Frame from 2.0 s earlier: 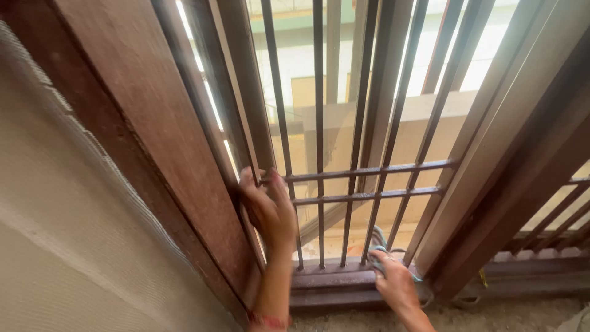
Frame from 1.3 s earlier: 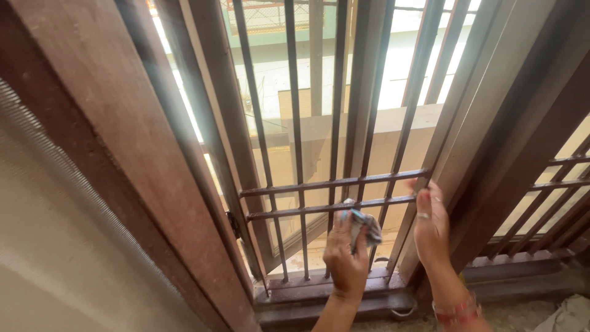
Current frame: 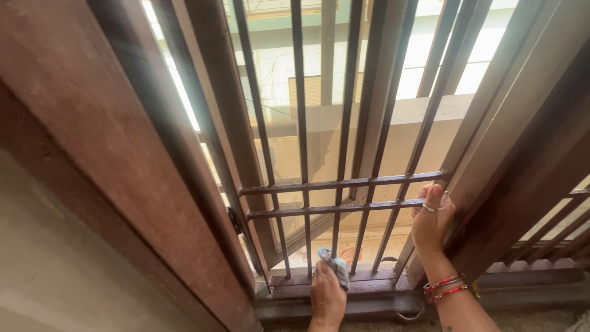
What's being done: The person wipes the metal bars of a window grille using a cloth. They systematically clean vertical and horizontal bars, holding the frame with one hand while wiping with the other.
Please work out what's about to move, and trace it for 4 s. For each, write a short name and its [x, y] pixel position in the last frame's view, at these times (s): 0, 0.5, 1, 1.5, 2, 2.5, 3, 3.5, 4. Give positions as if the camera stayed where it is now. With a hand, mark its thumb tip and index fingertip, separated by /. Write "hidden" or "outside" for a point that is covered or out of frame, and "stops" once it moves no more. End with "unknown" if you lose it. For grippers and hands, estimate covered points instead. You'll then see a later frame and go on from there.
blue-grey checked cloth: [336, 267] [309, 222] [304, 272] [282, 228] [266, 282] [257, 249] [279, 253] [286, 254] [309, 223]
left hand: [339, 269]/[332, 262] [321, 224]/[308, 213] [311, 274]/[302, 263] [293, 229]/[285, 220] [277, 279]/[266, 270] [268, 244]/[267, 236] [293, 257]/[273, 244] [298, 254]/[282, 243] [323, 226]/[305, 212]

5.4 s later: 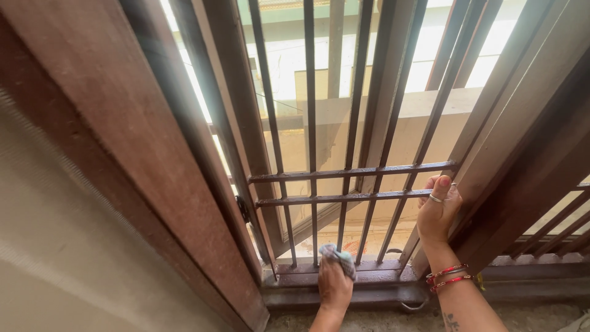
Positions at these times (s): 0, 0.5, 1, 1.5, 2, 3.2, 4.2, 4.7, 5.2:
blue-grey checked cloth: [338, 259] [327, 257] [326, 225] [292, 202] [279, 210] [323, 249] [381, 201] [405, 210] [392, 251]
left hand: [348, 257]/[338, 250] [326, 262]/[341, 257] [257, 177]/[229, 160] [246, 147]/[250, 172] [242, 147]/[249, 146] [237, 137]/[240, 153] [245, 138]/[238, 155] stops
right hand: [449, 180]/[428, 198] [335, 284]/[338, 252] [329, 231]/[319, 217] [307, 214]/[296, 198] [295, 234]/[275, 216] [337, 263]/[325, 248] [386, 217]/[389, 198] [413, 241]/[415, 218] [392, 264]/[391, 246]

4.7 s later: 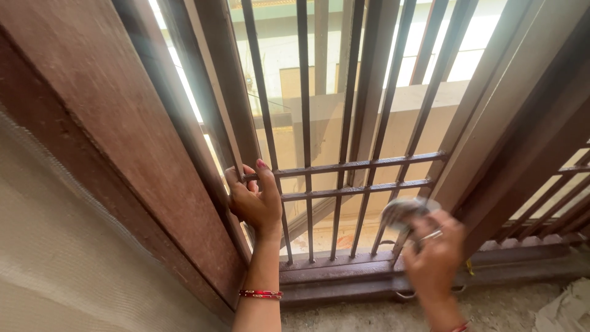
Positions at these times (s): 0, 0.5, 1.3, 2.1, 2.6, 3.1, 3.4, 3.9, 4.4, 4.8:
blue-grey checked cloth: [407, 213] [394, 249] [438, 213] [412, 194] [378, 240] [358, 238] [351, 211] [327, 252] [314, 235] [294, 207]
right hand: [414, 241]/[416, 221] [394, 260]/[393, 244] [426, 233]/[433, 217] [405, 209]/[413, 195] [374, 245]/[377, 238] [355, 253]/[351, 238] [345, 229]/[348, 214] [332, 261]/[328, 252] [314, 252]/[305, 244] [300, 236]/[288, 221]

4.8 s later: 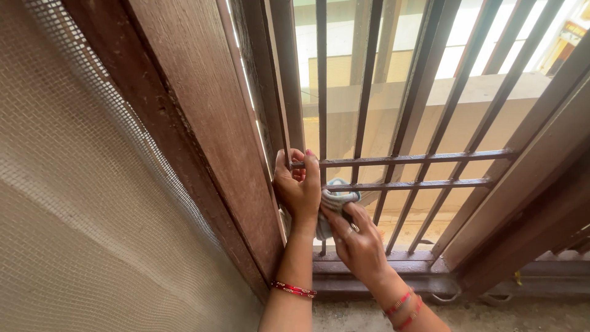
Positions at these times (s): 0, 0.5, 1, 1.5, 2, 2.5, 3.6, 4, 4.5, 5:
blue-grey checked cloth: [336, 200] [318, 249] [405, 264] [400, 109] [328, 126] [354, 52] [379, 161] [476, 65] [531, 42] [472, 160]
left hand: [308, 151]/[305, 162] [308, 154]/[303, 169] [307, 157]/[299, 165] [310, 65]/[260, 50] [262, 20]/[292, 59] [306, 23]/[289, 61] [336, 27]/[267, 40] [342, 34]/[258, 41] [337, 29]/[278, 46] [338, 30]/[257, 39]
right hand: [340, 231]/[330, 214] [318, 285]/[308, 267] [417, 280]/[406, 263] [399, 153]/[398, 133] [328, 165]/[320, 149] [375, 93]/[362, 75] [412, 182]/[402, 184] [483, 120]/[478, 79] [534, 109]/[531, 86] [472, 187]/[464, 176]

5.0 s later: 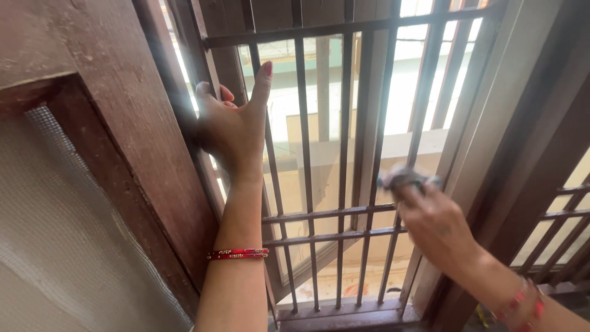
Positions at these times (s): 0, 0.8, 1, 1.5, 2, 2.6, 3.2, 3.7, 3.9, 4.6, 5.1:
blue-grey checked cloth: [406, 182] [433, 174] [439, 201] [431, 102] [425, 108] [375, 185] [344, 147] [296, 75] [297, 131] [253, 109] [256, 151]
left hand: [274, 72]/[211, 84] [275, 73]/[207, 84] [274, 74]/[217, 88] [274, 74]/[216, 87] [272, 74]/[210, 84] [272, 74]/[224, 90] [273, 74]/[236, 100] [256, 71]/[234, 98] [223, 77]/[231, 100] [210, 82]/[239, 85] [210, 78]/[237, 90]
right hand: [410, 205]/[402, 197] [438, 184]/[461, 163] [449, 210]/[474, 183] [407, 118]/[424, 105] [413, 137]/[432, 101] [371, 191]/[383, 182] [336, 177]/[337, 149] [306, 109]/[298, 91] [296, 158]/[301, 143] [268, 141]/[253, 120] [269, 205]/[259, 193]

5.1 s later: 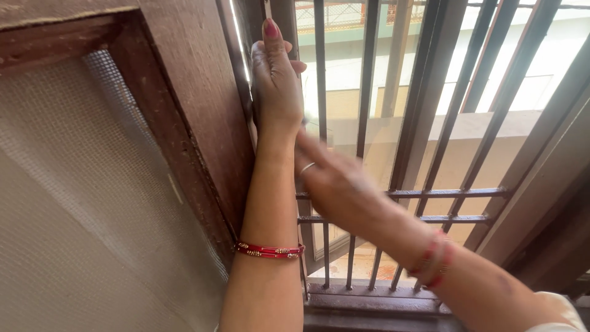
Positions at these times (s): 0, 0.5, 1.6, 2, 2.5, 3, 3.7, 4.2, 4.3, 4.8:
blue-grey checked cloth: [305, 122] [321, 51] [363, 168] [426, 18] [398, 173] [441, 111] [501, 75] [562, 88] [560, 57] [489, 176]
left hand: [266, 32]/[290, 51] [270, 33]/[292, 60] [275, 42]/[291, 69] [280, 35]/[286, 63] [284, 38]/[283, 58] [282, 39]/[275, 49] [283, 39]/[280, 54] [288, 41]/[271, 48] [287, 42]/[279, 57] [285, 46]/[269, 50]
right hand: [314, 181]/[304, 167] [332, 97]/[324, 94] [367, 198]/[342, 186] [444, 54]/[421, 29] [429, 208]/[400, 199] [465, 137]/[445, 121] [492, 88]/[492, 85] [543, 150]/[547, 135] [588, 109]/outside [496, 207]/[506, 173]

